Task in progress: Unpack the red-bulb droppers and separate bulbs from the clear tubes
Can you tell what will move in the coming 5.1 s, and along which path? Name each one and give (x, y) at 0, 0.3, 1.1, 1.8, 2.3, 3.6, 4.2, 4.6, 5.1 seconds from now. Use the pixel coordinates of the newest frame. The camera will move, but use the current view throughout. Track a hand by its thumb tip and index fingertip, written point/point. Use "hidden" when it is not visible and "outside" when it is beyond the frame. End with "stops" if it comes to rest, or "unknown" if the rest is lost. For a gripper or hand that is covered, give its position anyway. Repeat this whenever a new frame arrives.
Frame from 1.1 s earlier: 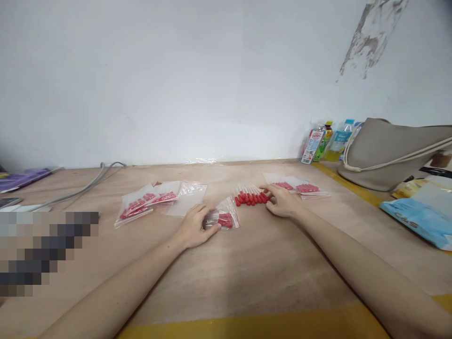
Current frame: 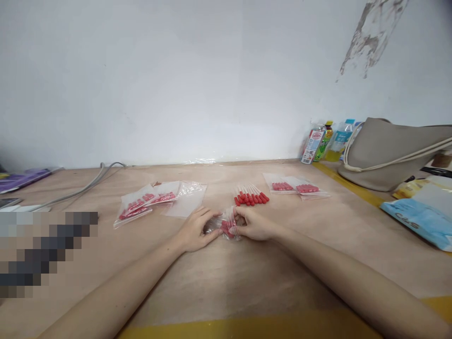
bunch of red-bulb droppers: (227, 225) (229, 225) (254, 184) (247, 195) hidden hidden hidden hidden hidden
bunch of red-bulb droppers: hidden hidden (226, 221) (226, 221) (227, 219) (264, 194) (259, 195) hidden hidden
left hand: (222, 230)/(224, 216) (222, 230)/(223, 215) (220, 229)/(222, 215) (220, 230)/(221, 214) (221, 230)/(222, 212) (221, 230)/(221, 210) (221, 230)/(221, 210) (221, 226)/(220, 208) (207, 208)/(203, 210)
right hand: (230, 229)/(230, 224) (231, 228)/(230, 223) (258, 185)/(253, 181) (248, 203)/(246, 203) (235, 220)/(234, 219) (267, 193)/(267, 194) (260, 196)/(257, 192) (267, 192)/(259, 188) (284, 192)/(278, 188)

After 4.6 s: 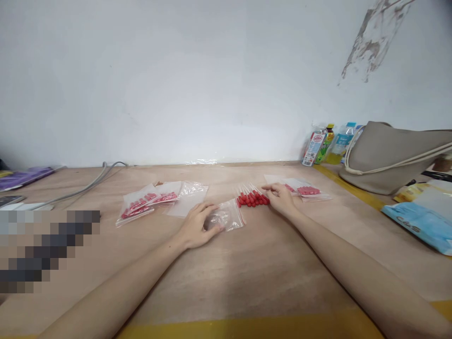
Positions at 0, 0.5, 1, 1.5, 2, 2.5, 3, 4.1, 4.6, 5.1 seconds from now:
clear zip bag: (225, 217) (223, 218) (193, 200) (192, 198) (196, 198) (192, 198) stops
clear zip bag: (282, 181) (282, 181) (281, 182) (282, 183) (243, 197) (221, 230) (220, 238) (218, 239) (214, 241) (215, 231)
left hand: (222, 227)/(221, 209) (208, 209)/(205, 211) (177, 197)/(183, 196) (192, 201)/(184, 201) (191, 186)/(188, 183) (236, 238)/(234, 212) (229, 221)/(240, 218) (227, 222)/(231, 227) (227, 225)/(233, 227) (220, 217)/(229, 219)
right hand: (268, 193)/(261, 189) (285, 193)/(280, 190) (274, 193)/(276, 192) (278, 183)/(279, 184) (266, 176)/(262, 183) (235, 222)/(238, 218) (230, 231)/(240, 218) (235, 227)/(236, 222) (238, 228)/(231, 233) (242, 231)/(240, 234)

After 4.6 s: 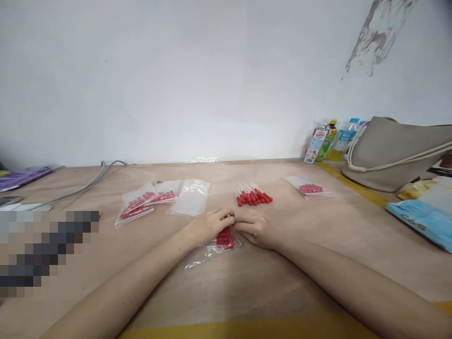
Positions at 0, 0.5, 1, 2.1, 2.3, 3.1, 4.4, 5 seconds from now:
clear zip bag: (215, 242) (216, 233) (223, 231) stops
bunch of red-bulb droppers: hidden hidden (228, 224) (254, 193) (283, 170) (266, 191) hidden hidden
bunch of red-bulb droppers: hidden hidden hidden hidden hidden hidden (230, 228) (238, 218)
left hand: (228, 224)/(234, 226) (221, 216)/(230, 219) (226, 240)/(229, 213) stops
right hand: (239, 228)/(233, 233) (243, 230)/(241, 234) (235, 222)/(231, 225) (266, 184)/(266, 183) (284, 171)/(286, 168) (268, 195)/(266, 192) (233, 238)/(233, 229) (238, 219)/(238, 218)

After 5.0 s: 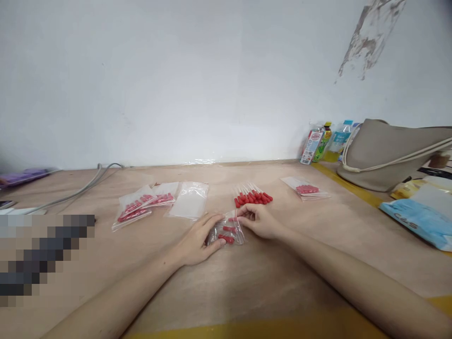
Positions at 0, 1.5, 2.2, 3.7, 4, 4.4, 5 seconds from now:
bunch of red-bulb droppers: (236, 219) (269, 192) hidden hidden hidden hidden hidden
bunch of red-bulb droppers: (226, 234) (226, 234) (228, 231) (276, 169) (266, 189) (267, 192) hidden
right hand: (236, 221)/(236, 219) (271, 191)/(269, 191) (232, 239)/(230, 232) (281, 173)/(281, 172) (266, 190)/(263, 188) (270, 188)/(266, 188) (267, 186)/(264, 191)

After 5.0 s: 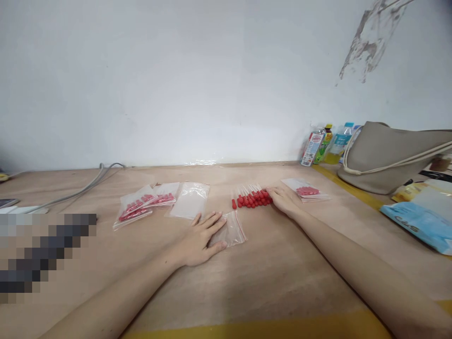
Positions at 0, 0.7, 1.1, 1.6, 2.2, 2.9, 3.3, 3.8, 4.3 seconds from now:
clear zip bag: (225, 230) (224, 229) (221, 231) (197, 204) (191, 196) stops
clear zip bag: (303, 188) (303, 188) (303, 188) (279, 185) (252, 182) (224, 232) (222, 235) (217, 239) (217, 239)
right hand: (268, 188)/(264, 192) (236, 233)/(231, 225) (241, 223)/(236, 222) unknown

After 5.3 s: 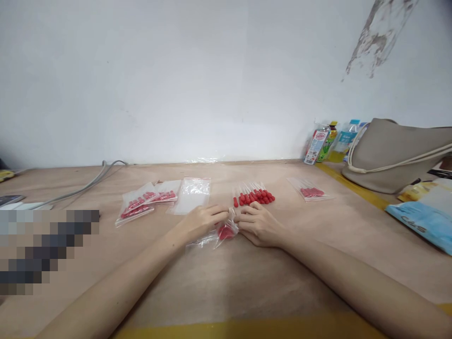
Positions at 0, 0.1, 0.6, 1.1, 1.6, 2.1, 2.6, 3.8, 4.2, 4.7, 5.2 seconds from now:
clear zip bag: (215, 234) (214, 233) (222, 232) (223, 228) (226, 225) (226, 225) (225, 225) (225, 224) (222, 226) (224, 224) (226, 222)
bunch of red-bulb droppers: hidden hidden (225, 226) (226, 225) (253, 201) (252, 187) (250, 193) hidden hidden hidden hidden
bunch of red-bulb droppers: hidden hidden hidden hidden (229, 228) (229, 228) (229, 228) (230, 224) (228, 227) (233, 221) (266, 183)
left hand: (223, 219)/(227, 221) (219, 216)/(226, 217) (226, 245)/(229, 216) (228, 239)/(229, 212) (226, 238)/(226, 212) (227, 238)/(229, 214) (226, 237)/(228, 212) (223, 230)/(231, 212) (223, 234)/(230, 210) stops
right hand: (240, 228)/(240, 232) (241, 233)/(240, 233) (232, 228)/(230, 225) (230, 228)/(229, 221) (261, 200)/(256, 195) (255, 191)/(247, 185) (249, 197)/(248, 189) (238, 226)/(230, 219) (231, 237)/(227, 231) (239, 220)/(235, 222) (276, 182)/(271, 183)

